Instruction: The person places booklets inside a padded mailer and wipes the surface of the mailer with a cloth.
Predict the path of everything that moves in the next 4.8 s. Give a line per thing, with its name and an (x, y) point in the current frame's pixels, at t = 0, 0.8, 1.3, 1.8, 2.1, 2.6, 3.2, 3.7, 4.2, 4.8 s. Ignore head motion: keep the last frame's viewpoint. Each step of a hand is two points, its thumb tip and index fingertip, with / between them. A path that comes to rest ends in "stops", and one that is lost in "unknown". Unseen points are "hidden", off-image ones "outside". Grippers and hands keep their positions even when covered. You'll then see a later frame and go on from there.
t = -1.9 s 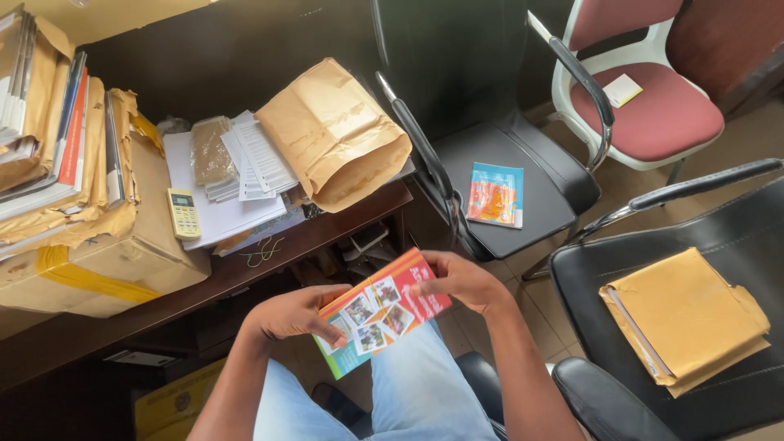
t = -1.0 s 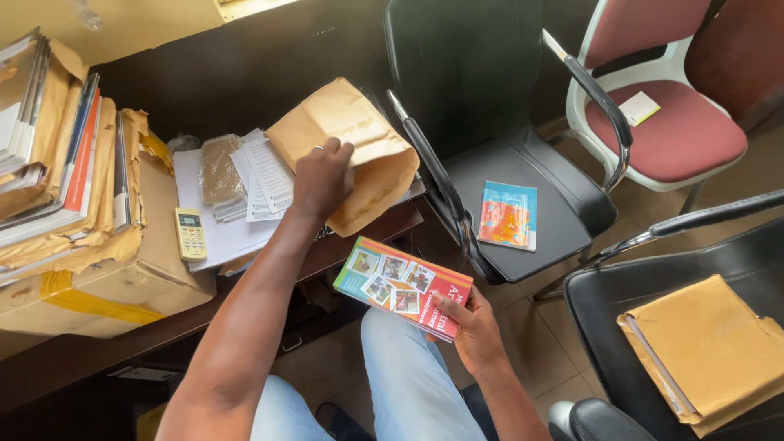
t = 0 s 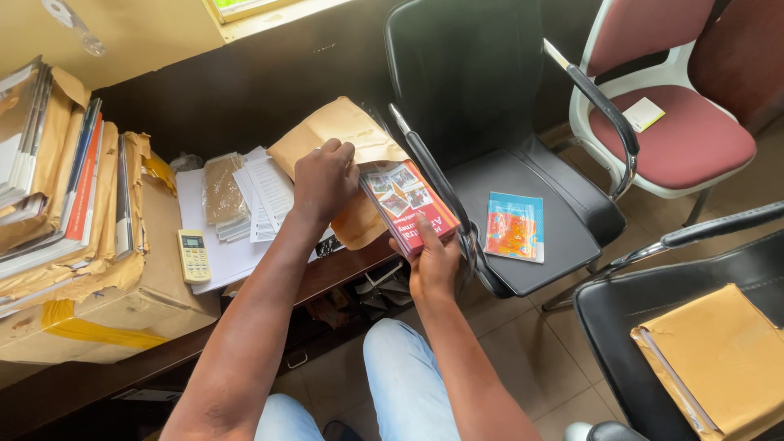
stack of red booklets: (405, 203) (397, 185) (406, 186) (412, 189) (401, 189) (397, 179) (386, 177) hidden hidden hidden
left hand: (351, 164)/(348, 162) (358, 161)/(353, 163) (358, 164)/(357, 161) (338, 198)/(339, 165) (335, 201)/(336, 170) (368, 169)/(362, 170) (366, 173)/(362, 177) (366, 174)/(362, 177) (364, 181)/(364, 180) (317, 187)/(318, 171)
right hand: (420, 216)/(428, 207) (402, 195)/(418, 192) (421, 189)/(421, 185) (425, 191)/(426, 182) (405, 194)/(412, 182) (395, 182)/(400, 167) (381, 178)/(378, 172) (377, 170)/(380, 162) (385, 172)/(381, 168) (418, 145)/(420, 146)

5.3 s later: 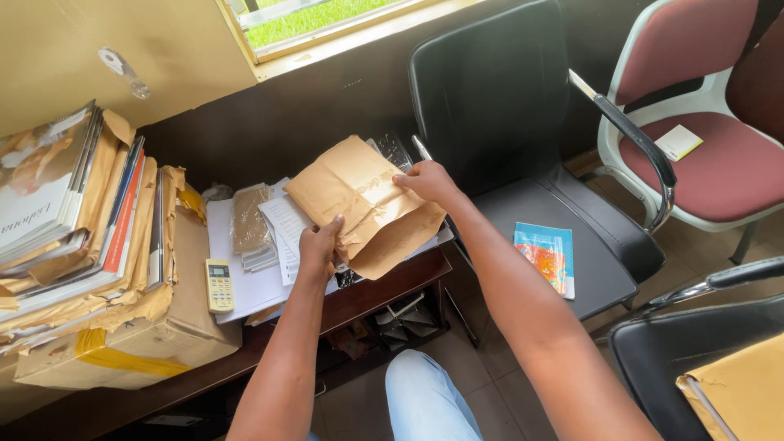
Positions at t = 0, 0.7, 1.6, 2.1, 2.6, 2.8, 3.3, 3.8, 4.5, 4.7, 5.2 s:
brown mailer with red handwriting: (364, 205) (370, 220) (370, 237) (368, 241) (366, 230) (366, 228) (369, 234) (372, 231) (376, 236) stops
left hand: (338, 215)/(339, 224) (334, 231)/(331, 228) (322, 311)/(321, 266) (330, 317)/(345, 297) (341, 290)/(338, 290) (337, 278)/(335, 286) (355, 291)/(335, 286) (342, 295)/(334, 287) (312, 308)/(325, 305) (291, 330)/(303, 324) (219, 364)/(234, 354)
right hand: (394, 180)/(409, 180) (405, 195)/(405, 197) (435, 242)/(430, 216) (451, 268)/(426, 254) (431, 247)/(429, 248) (427, 240)/(431, 247) (420, 258)/(429, 251) (432, 253)/(441, 239) (371, 298)/(366, 297) (361, 318)/(357, 317) (280, 356)/(277, 346)

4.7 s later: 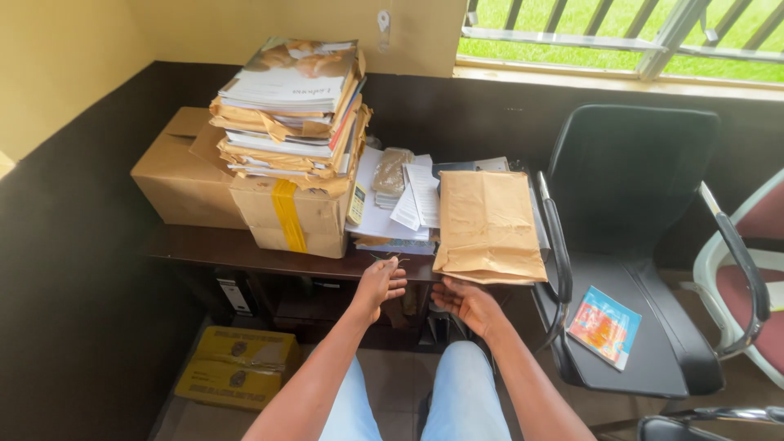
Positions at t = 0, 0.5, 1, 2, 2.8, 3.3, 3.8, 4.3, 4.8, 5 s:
gray-green cloth: hidden outside outside outside (13, 204) (211, 208) (331, 196) (449, 234) (560, 194) (521, 220)
left hand: (394, 260)/(398, 263) (344, 252)/(350, 253) (260, 251)/(265, 253) outside outside (247, 235)/(227, 194) (318, 188)/(319, 161) (405, 211)/(414, 214) (460, 240)/(458, 242) (455, 239)/(457, 242)
right hand: (450, 279)/(443, 279) (387, 270)/(381, 265) (296, 266)/(297, 247) (76, 327)/(38, 278) (57, 300)/(79, 258) (214, 165)/(210, 186) (328, 196)/(305, 179) (465, 216)/(446, 207) (539, 200)/(566, 188) (474, 221)/(504, 195)

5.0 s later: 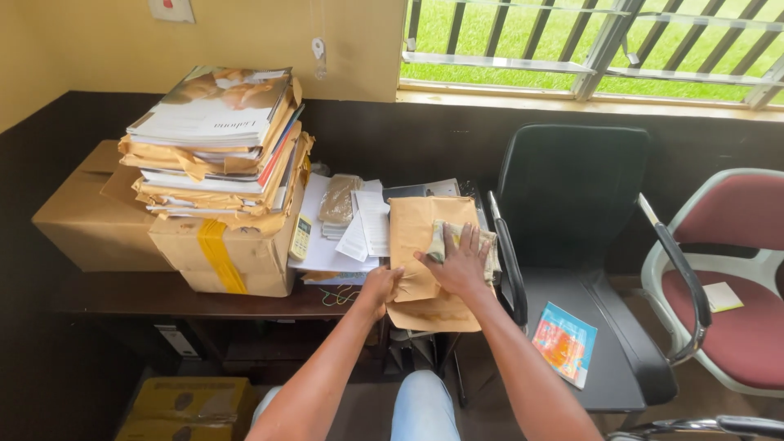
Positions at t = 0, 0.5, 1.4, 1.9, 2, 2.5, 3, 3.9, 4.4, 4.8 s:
brown mailer with red handwriting: (429, 263) (431, 261) (436, 262) (440, 263) (441, 261) (442, 255) (438, 237) (444, 190) (408, 245) (381, 313)
gray-green cloth: (463, 247) (440, 202) (416, 229) (471, 218) (475, 228) (509, 270) (511, 256) (514, 227) (499, 264) (456, 306)
left hand: (402, 268)/(405, 270) (404, 265)/(407, 262) (400, 254)/(406, 250) (406, 255)/(401, 258) (407, 255)/(396, 251) (404, 244)/(392, 224) (376, 221)/(400, 213) (420, 199)/(419, 185) (328, 215)/(372, 212) (331, 308)/(369, 292)
right hand: (417, 251)/(447, 222) (407, 207)/(420, 181) (415, 236)/(410, 217) (471, 229)/(477, 211) (478, 240)/(482, 224) (508, 289)/(501, 255) (484, 258)/(480, 228) (500, 197)/(499, 194) (485, 218)/(474, 220) (447, 258)/(437, 263)

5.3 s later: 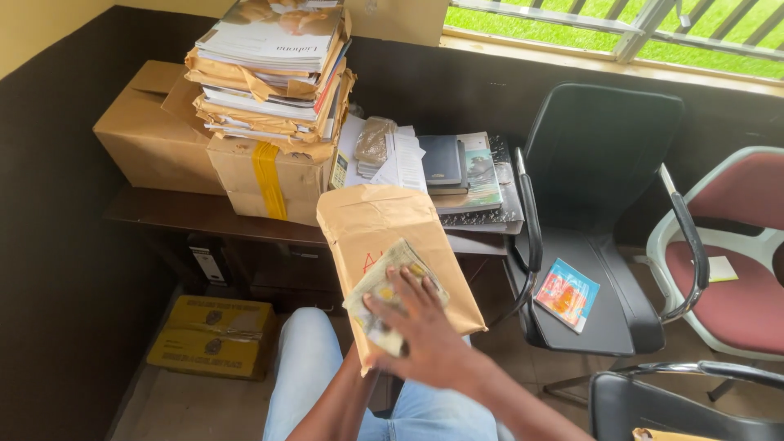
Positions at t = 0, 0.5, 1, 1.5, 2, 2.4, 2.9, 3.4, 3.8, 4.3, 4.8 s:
brown mailer with red handwriting: (394, 269) (383, 304) (403, 321) (353, 293) (372, 308) (364, 303) (359, 300) (388, 304) (412, 278) (413, 255) (411, 259)
gray-green cloth: (392, 294) (390, 249) (336, 268) (378, 338) (423, 258) (419, 220) (384, 157) (398, 169) stops
left hand: (363, 281)/(392, 266) (360, 297)/(384, 276) (360, 313)/(387, 295) (356, 304)/(370, 293) (348, 293)/(367, 283) (287, 299)/(315, 288) (251, 290)/(286, 278) (332, 271)/(369, 263) (350, 262)/(392, 256) (391, 287)/(387, 266) (355, 238)/(381, 231)
right hand: (375, 349)/(371, 296) (371, 276)/(366, 238) (321, 305)/(317, 277) (376, 394)/(356, 358) (419, 294)/(412, 265) (430, 212)/(419, 214) (404, 165)/(406, 177) (426, 264)/(414, 262) (456, 256)/(444, 247) (447, 264)/(454, 239) (418, 278)/(442, 259)

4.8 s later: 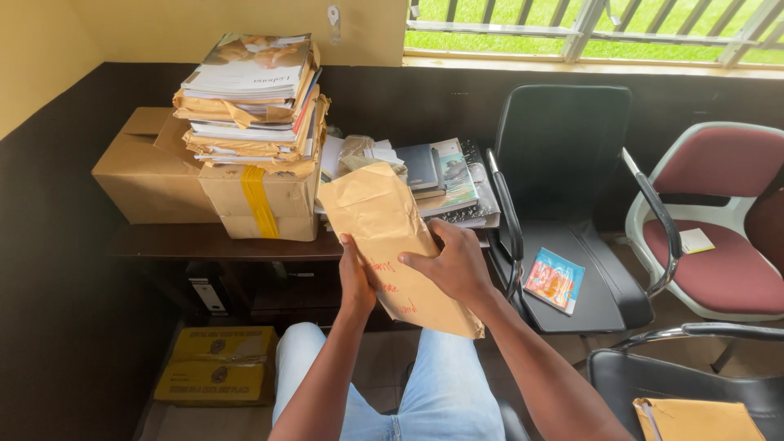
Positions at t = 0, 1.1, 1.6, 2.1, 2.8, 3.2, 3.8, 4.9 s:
brown mailer with red handwriting: (394, 249) (374, 267) (395, 292) (430, 300) (452, 348) (453, 349) (450, 351) (453, 366)
left hand: (341, 238)/(366, 232) (368, 285)/(386, 266) (356, 265)/(386, 248) (364, 284)/(403, 271) (404, 305)/(408, 299) (403, 291)/(409, 288) (393, 297)/(398, 290) (398, 334)/(404, 327)
right hand: (400, 259)/(421, 241) (334, 308)/(351, 291) (410, 236)/(406, 236) (452, 253)/(446, 249) (483, 303)/(475, 288) (483, 289)/(478, 278) (472, 291)/(474, 285) (479, 301)/(475, 312)

